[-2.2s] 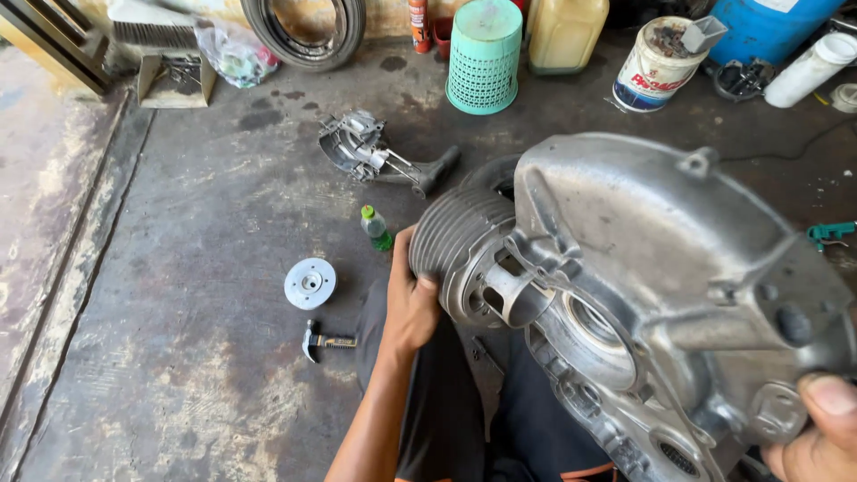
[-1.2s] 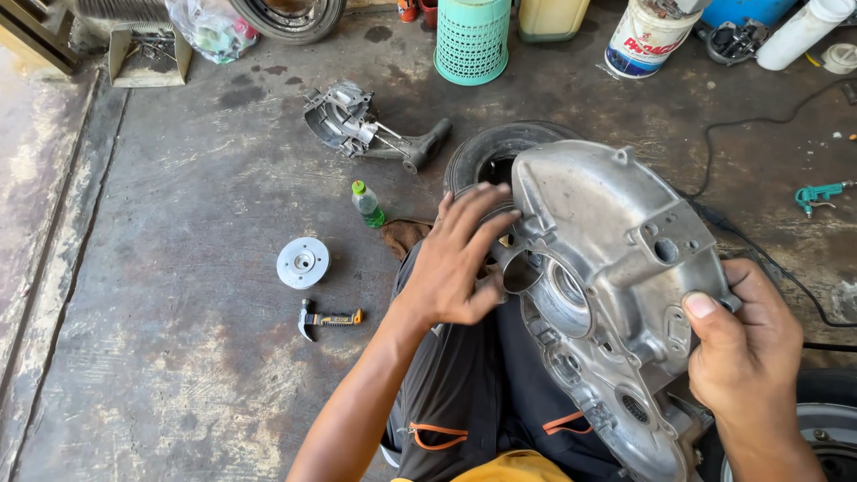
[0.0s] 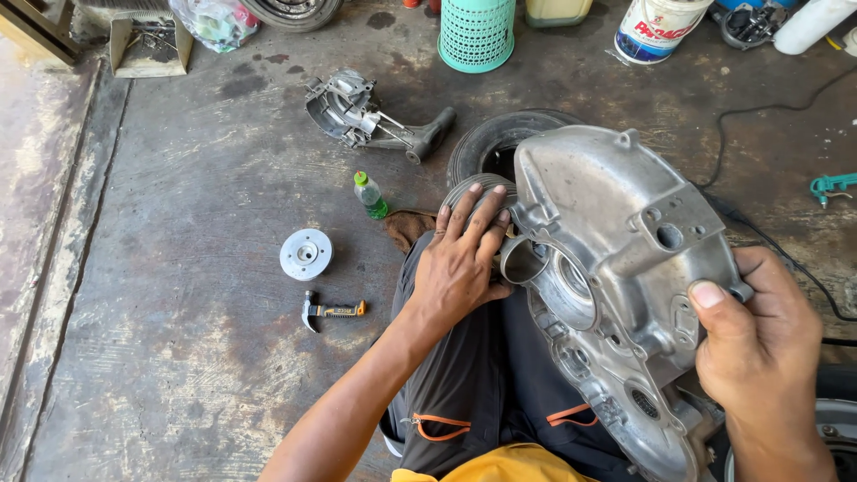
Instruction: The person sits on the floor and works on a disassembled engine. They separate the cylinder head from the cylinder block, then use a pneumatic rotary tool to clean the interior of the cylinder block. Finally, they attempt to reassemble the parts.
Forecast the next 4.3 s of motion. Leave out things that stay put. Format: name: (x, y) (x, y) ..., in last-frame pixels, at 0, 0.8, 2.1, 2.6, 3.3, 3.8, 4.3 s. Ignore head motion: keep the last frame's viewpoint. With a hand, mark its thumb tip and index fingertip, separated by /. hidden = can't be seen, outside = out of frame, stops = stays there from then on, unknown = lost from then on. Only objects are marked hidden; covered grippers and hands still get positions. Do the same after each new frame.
silver engine crankcase half: (623, 284) (630, 286) (645, 295) (644, 303) (643, 303) (639, 305) (646, 298)
finned cylinder block: (495, 234) (497, 234) (504, 251) (501, 241) (502, 234) (502, 237) (498, 230)
left hand: (503, 291)/(504, 212) (505, 292)/(508, 212) (509, 221)/(505, 196) (497, 277)/(523, 224) (517, 265)/(517, 232) (520, 273)/(521, 234) (519, 268)/(523, 224)
right hand: (711, 294)/(704, 274) (724, 302)/(717, 282) (750, 315)/(739, 294) (748, 328)/(742, 301) (743, 323)/(733, 308) (737, 318)/(725, 303) (742, 310)/(733, 295)

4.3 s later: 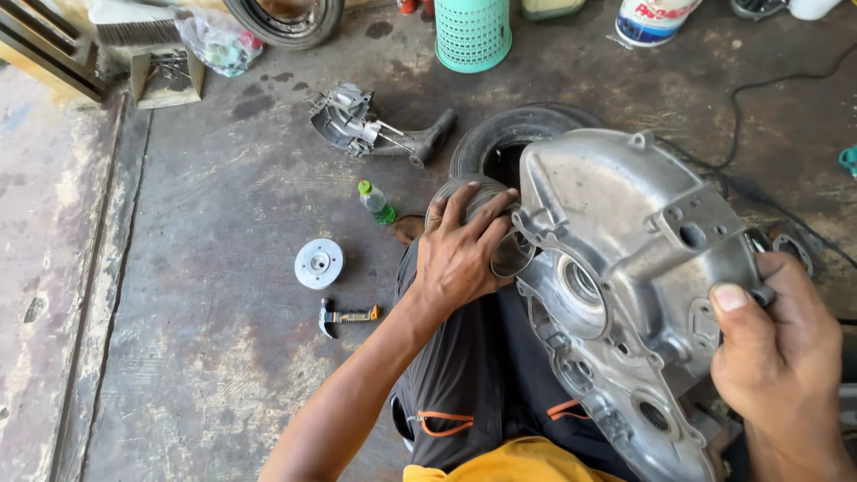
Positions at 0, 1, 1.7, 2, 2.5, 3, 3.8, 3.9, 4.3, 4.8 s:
silver engine crankcase half: (636, 288) (628, 293) (648, 290) (651, 249) (657, 253) (668, 252) (674, 254) (672, 252) (685, 248) (689, 246)
finned cylinder block: (485, 228) (485, 261) (483, 255) (475, 247) (469, 255) (468, 250) (473, 266) (473, 262) (473, 265) (475, 257)
left hand: (510, 265)/(509, 221) (500, 226)/(498, 226) (498, 224)/(522, 219) (492, 212)/(506, 207) (487, 213)/(501, 209) (485, 213)/(500, 211) (487, 223)/(504, 222) stops
right hand: (735, 294)/(726, 279) (705, 300)/(701, 284) (732, 316)/(738, 280) (699, 212)/(705, 192) (709, 199)/(702, 181) (729, 211)/(733, 197) (748, 215)/(753, 203) (750, 213)/(754, 201) (764, 202)/(771, 184) (766, 208)/(768, 187)

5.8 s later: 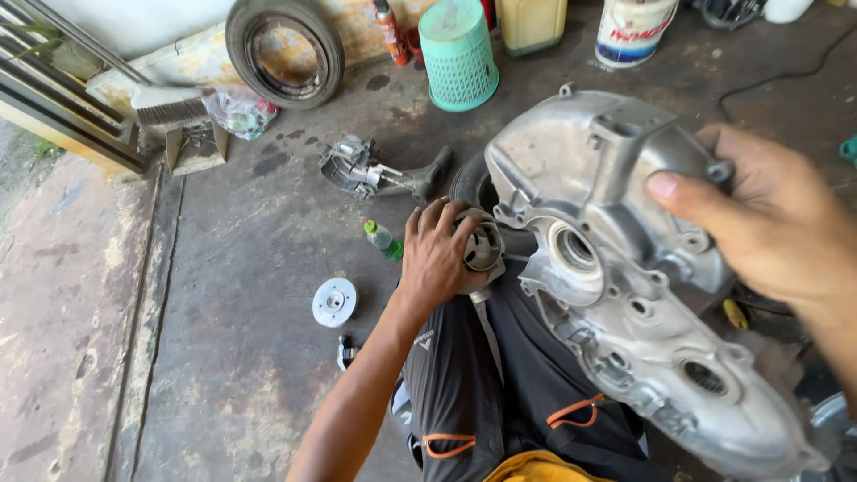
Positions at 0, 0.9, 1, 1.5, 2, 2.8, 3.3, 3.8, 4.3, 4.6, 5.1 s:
silver engine crankcase half: (636, 268) (565, 255) (552, 256) (529, 249) (530, 251) (515, 249) (521, 237) (534, 227) (531, 198) (524, 232) (539, 248)
finned cylinder block: (471, 249) (507, 230) (504, 226) (493, 221) (495, 218) (501, 223) (501, 225) (496, 227) (486, 214) (466, 196) (464, 208)
left hand: (486, 272)/(480, 216) (512, 251)/(513, 199) (516, 251)/(510, 202) (511, 247)/(501, 200) (514, 246)/(508, 202) (517, 248)/(515, 213) (522, 251)/(513, 213) (505, 245)/(478, 182) (475, 198)/(457, 192) (462, 202)/(435, 189) (463, 208)/(432, 196)
right hand: (669, 199)/(660, 179) (590, 168)/(587, 169) (569, 176)/(568, 177) (549, 183)/(551, 184) (557, 181)/(559, 179) (518, 184)/(531, 193) (527, 164)/(537, 165) (527, 205)/(535, 185) (556, 238)/(556, 204) (543, 297)/(544, 270) (546, 315)/(556, 300)

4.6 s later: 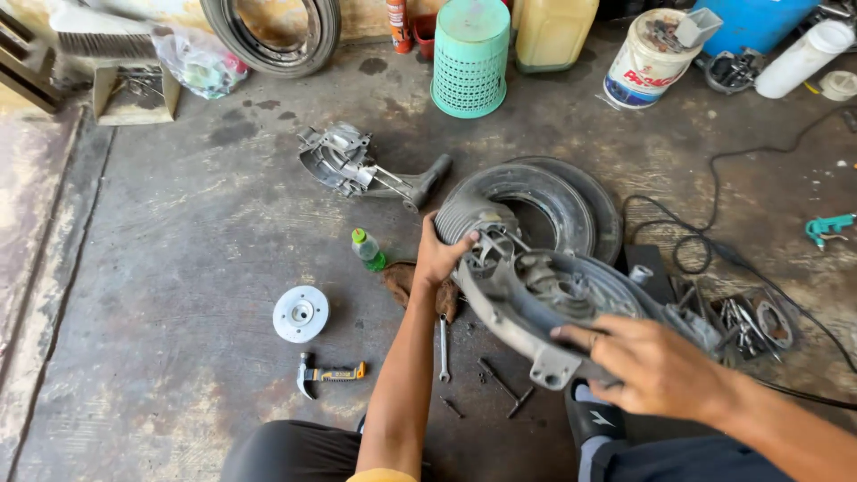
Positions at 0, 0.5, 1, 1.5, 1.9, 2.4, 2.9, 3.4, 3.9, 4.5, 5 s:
silver engine crankcase half: (569, 305) (568, 312) (581, 309) (584, 310) (592, 316) (688, 240) (588, 207) (575, 225) (565, 221) (562, 218) (598, 195)
finned cylinder block: (477, 228) (471, 238) (473, 237) (476, 236) (471, 234) (470, 241) (457, 239) (489, 263) (489, 266) (494, 272) (497, 269)
left hand: (475, 237)/(440, 212) (472, 241)/(435, 218) (471, 237)/(434, 219) (474, 238)/(438, 219) (463, 238)/(430, 223) (447, 231)/(433, 223) (429, 218)/(419, 213) (456, 242)/(445, 231) (457, 246)/(445, 234) (467, 255)/(450, 238) (478, 254)/(457, 235)
right hand: (586, 384)/(595, 358) (572, 389)/(589, 378) (590, 387)/(609, 380) (591, 391)/(614, 382) (598, 403)/(615, 389) (728, 236)/(754, 238) (647, 188)/(649, 187) (622, 219)/(628, 224) (612, 223)/(614, 232) (599, 227)/(608, 238) (559, 245)/(540, 190)

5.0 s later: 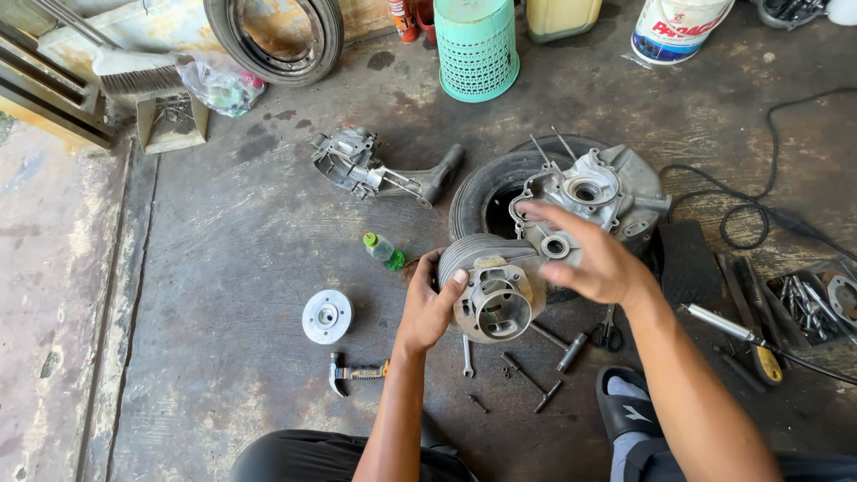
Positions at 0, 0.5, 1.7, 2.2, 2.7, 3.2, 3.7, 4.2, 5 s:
left hand: (465, 276)/(451, 252) (463, 271)/(451, 248) (463, 275)/(447, 236) (458, 278)/(439, 229) (480, 315)/(428, 254) (469, 325)/(442, 273) (475, 333)/(442, 281) (481, 335)/(443, 281) (472, 349)/(441, 298)
right hand: (543, 265)/(526, 203) (516, 273)/(504, 233) (510, 268)/(506, 228) (522, 253)/(518, 219) (524, 255)/(525, 219) (531, 271)/(533, 226) (532, 275)/(533, 229) (532, 277)/(530, 231) (537, 306)/(530, 234)

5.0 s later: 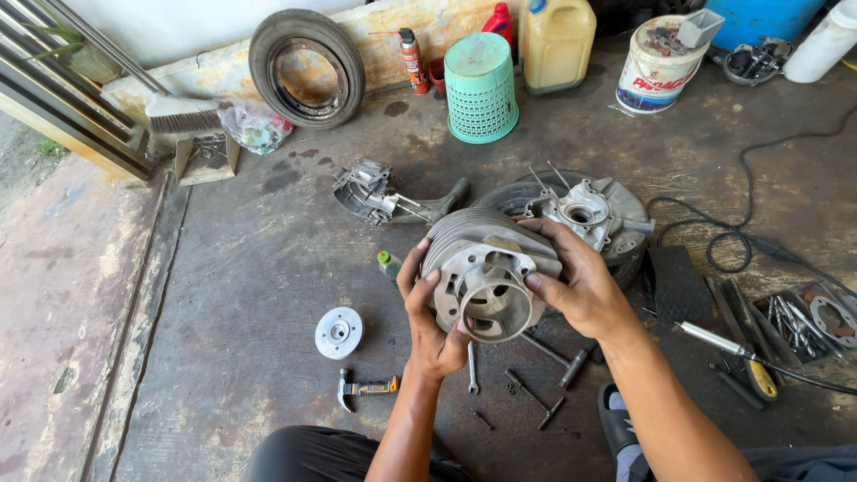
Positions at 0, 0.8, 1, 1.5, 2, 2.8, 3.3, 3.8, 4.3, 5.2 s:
finned cylinder block: (487, 277) (488, 285) (488, 290) (467, 282) (479, 314) (465, 310) (467, 303) (436, 283) (468, 308) (464, 295)
silver rotary tool with black cable: (714, 339) (714, 339) (714, 339) (714, 339) (714, 339) (724, 356) (723, 310) (629, 195) (640, 307) (586, 374)
left hand: (469, 320)/(442, 274) (462, 327)/(453, 279) (463, 317)/(452, 257) (440, 283)/(433, 251) (412, 309)/(438, 292) (409, 298)/(427, 285) (417, 293)/(434, 280) (387, 276)/(401, 266) (417, 296)/(436, 281) (413, 279)/(440, 273)
right hand: (526, 282)/(520, 224) (517, 300)/(518, 231) (520, 307)/(509, 228) (496, 287)/(491, 249) (569, 270)/(570, 274) (713, 328)/(707, 352) (738, 297)/(735, 304) (610, 196)/(626, 171) (612, 314)/(628, 282) (584, 361)/(578, 388)

